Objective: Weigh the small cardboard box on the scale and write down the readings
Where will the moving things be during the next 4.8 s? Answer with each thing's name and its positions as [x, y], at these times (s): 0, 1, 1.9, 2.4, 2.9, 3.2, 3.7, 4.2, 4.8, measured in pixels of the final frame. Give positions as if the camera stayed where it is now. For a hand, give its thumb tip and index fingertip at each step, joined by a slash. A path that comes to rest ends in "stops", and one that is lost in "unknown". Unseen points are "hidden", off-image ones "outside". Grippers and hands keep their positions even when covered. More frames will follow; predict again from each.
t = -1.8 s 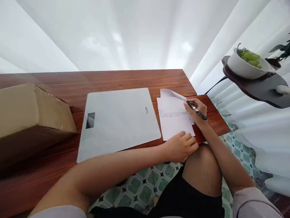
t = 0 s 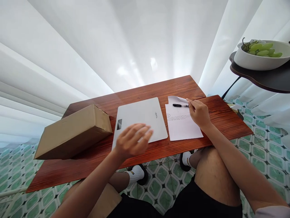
brown cardboard box: [75, 132] [75, 132] [85, 129] [87, 128] [84, 128] [81, 128] [78, 122] [92, 115] [125, 105]
left hand: [147, 136]/[154, 133] [33, 157]/[21, 150] [40, 147]/[41, 144] [48, 148]/[49, 143] [46, 149]/[45, 144] [38, 151]/[37, 145] [37, 149]/[36, 142] [45, 143]/[51, 129] [78, 125]/[94, 113]
right hand: [189, 102]/[185, 100] [162, 111]/[155, 104] [94, 120]/[107, 112] [93, 123]/[101, 117] [91, 125]/[98, 118] [85, 127]/[95, 117] [86, 123]/[94, 112] [106, 120]/[111, 106] [150, 112]/[146, 100]

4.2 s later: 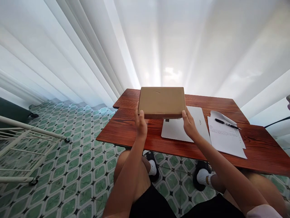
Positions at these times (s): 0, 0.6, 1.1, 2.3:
brown cardboard box: [162, 102] [190, 104] [196, 110] [193, 116]
left hand: [141, 110]/[140, 102] [165, 106]/[168, 101] [173, 111]/[174, 109] [171, 117]/[173, 111]
right hand: [184, 110]/[181, 101] [217, 116]/[209, 106] [223, 121]/[214, 113] [218, 124]/[211, 121]

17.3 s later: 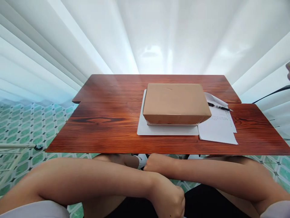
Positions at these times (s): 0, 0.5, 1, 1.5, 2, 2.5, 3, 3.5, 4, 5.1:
brown cardboard box: [176, 104] [176, 104] [176, 104] [174, 105] [175, 105] [175, 105] [173, 103] [156, 99] [122, 94] [96, 108]
left hand: [173, 212]/[167, 208] [194, 175]/[181, 175] [128, 105]/[127, 94] [144, 108]/[139, 99] [144, 108]/[146, 99] [145, 108]/[146, 98] [140, 108]/[143, 97] [121, 105]/[126, 94] [85, 103]/[90, 90] [68, 115]/[56, 100]
right hand: [148, 173]/[154, 175] [185, 128]/[188, 139] [222, 104]/[219, 97] [206, 106]/[201, 99] [205, 107]/[201, 99] [204, 108]/[201, 97] [201, 109]/[200, 97] [180, 105]/[184, 93] [147, 95]/[153, 83] [118, 102]/[123, 94]

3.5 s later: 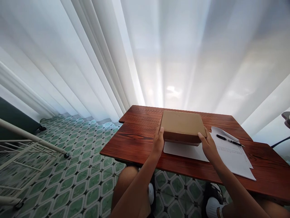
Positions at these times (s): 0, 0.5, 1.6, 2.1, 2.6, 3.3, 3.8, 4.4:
brown cardboard box: [182, 126] [162, 120] [143, 126] stops
left hand: [161, 127]/[163, 120] [142, 123]/[144, 116] [126, 129]/[123, 119] [127, 131]/[123, 120] [127, 134]/[123, 121] [132, 129]/[132, 116] [187, 154]/[191, 145] [204, 184]/[208, 178]
right hand: [199, 132]/[200, 124] [177, 123]/[180, 116] [156, 125]/[158, 120] [156, 125]/[158, 120] [156, 127]/[160, 122] [161, 124]/[165, 117] [200, 124]/[195, 118] [233, 138]/[229, 137]

